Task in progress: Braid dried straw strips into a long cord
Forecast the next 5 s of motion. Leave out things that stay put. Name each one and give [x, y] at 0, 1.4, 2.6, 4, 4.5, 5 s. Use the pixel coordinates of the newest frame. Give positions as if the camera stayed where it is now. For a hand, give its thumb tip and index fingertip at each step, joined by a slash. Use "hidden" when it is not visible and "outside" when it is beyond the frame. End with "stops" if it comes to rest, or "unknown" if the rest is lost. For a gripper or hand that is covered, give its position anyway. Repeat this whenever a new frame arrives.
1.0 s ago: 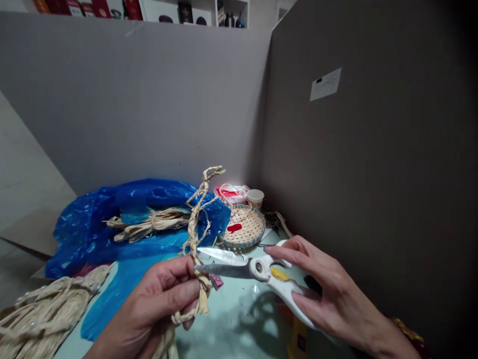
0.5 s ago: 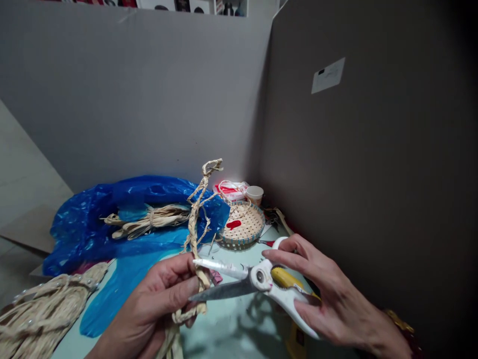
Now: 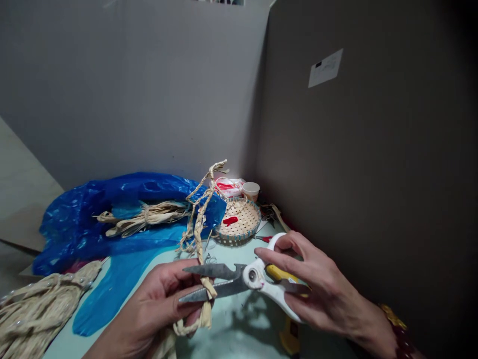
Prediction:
braided straw cord: hidden [215, 264] [204, 238] [206, 248] [212, 242] [209, 242]
white-handled scissors: [254, 276] [253, 290] [257, 277] [255, 282] stops
right hand: [288, 283]/[256, 256] [277, 288]/[250, 266] [264, 296]/[251, 270] [286, 302]/[255, 255] [281, 290]/[259, 250] [281, 292]/[261, 251]

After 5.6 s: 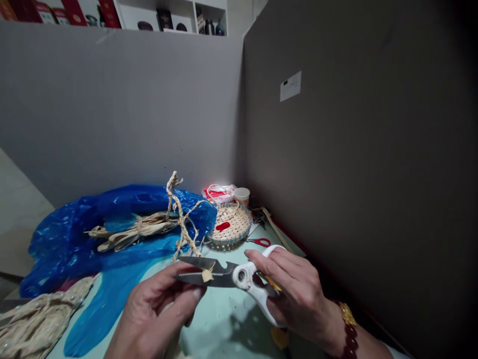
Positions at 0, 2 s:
braided straw cord: [190, 242] [177, 255]
white-handled scissors: [243, 276] [233, 284]
right hand: [267, 285]/[246, 256] [263, 296]/[240, 276]

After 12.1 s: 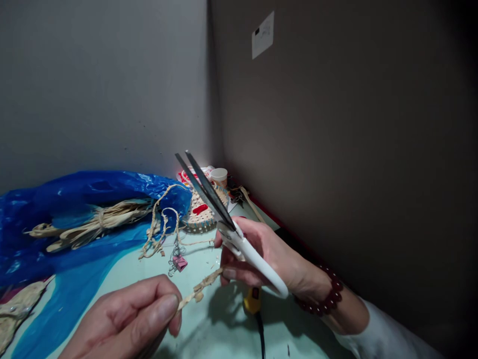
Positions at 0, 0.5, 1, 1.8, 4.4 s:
braided straw cord: [199, 289] [198, 290] [197, 302] [161, 310] [177, 303]
white-handled scissors: [233, 234] [232, 235] [222, 245] [228, 228] [248, 218]
right hand: [218, 295]/[219, 247] [223, 291]/[221, 248] [220, 299]/[217, 258] [210, 261]/[214, 237] [183, 325]/[186, 334]

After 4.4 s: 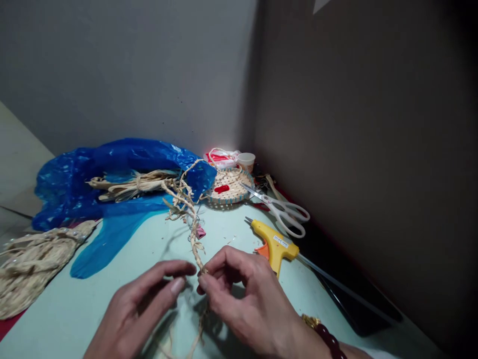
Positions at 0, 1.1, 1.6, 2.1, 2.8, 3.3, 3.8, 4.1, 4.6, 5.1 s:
braided straw cord: [197, 257] [127, 229] [125, 191] [186, 190] [194, 239] [186, 242] [182, 249] [179, 249] [177, 244] [175, 241]
pink binder clips: [200, 231] [200, 231] [200, 231] [200, 231] [200, 231] [200, 231] [195, 236] [191, 241] [190, 249] [195, 268]
left hand: [183, 274]/[188, 266] [115, 168]/[122, 155] [70, 52]/[87, 42] [167, 73]/[169, 78] [171, 181]/[164, 184] [192, 242]/[192, 241] [188, 237]/[183, 242] [185, 237]/[183, 241] [182, 234]/[182, 238] [181, 233]/[180, 238]
right hand: [201, 276]/[203, 286] [203, 319]/[201, 320] unknown

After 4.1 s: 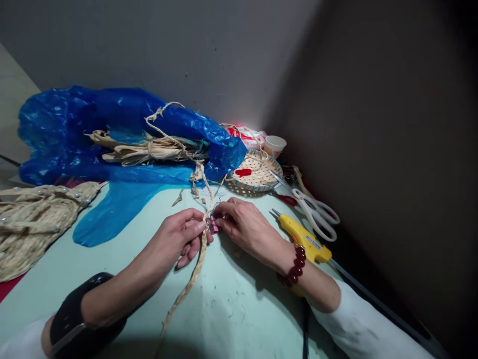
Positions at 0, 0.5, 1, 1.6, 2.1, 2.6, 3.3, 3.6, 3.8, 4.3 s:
braided straw cord: [204, 234] [201, 228] [200, 224] [218, 217] [218, 211] [214, 215] [216, 216] [214, 214] [214, 213] [221, 214]
pink binder clips: [213, 225] [212, 234] [226, 259] [232, 222] [222, 228] [225, 230] [219, 230] [219, 229] [221, 231] [226, 237]
left hand: [212, 221]/[208, 225] [208, 217]/[205, 221] [208, 216]/[203, 220] [223, 231]/[218, 216] [222, 233]/[214, 217] [220, 233]/[212, 213] [226, 240]/[217, 216] [225, 234]/[216, 221] [221, 231]/[215, 221] [231, 237]/[216, 215]
right hand: [220, 219]/[215, 223] [218, 233]/[218, 231] [228, 259]/[215, 249] [234, 229]/[235, 211] [224, 238]/[226, 215] [227, 232]/[234, 223] [219, 235]/[225, 223] [225, 238]/[223, 222] [244, 213]/[242, 210] [238, 245]/[225, 239]

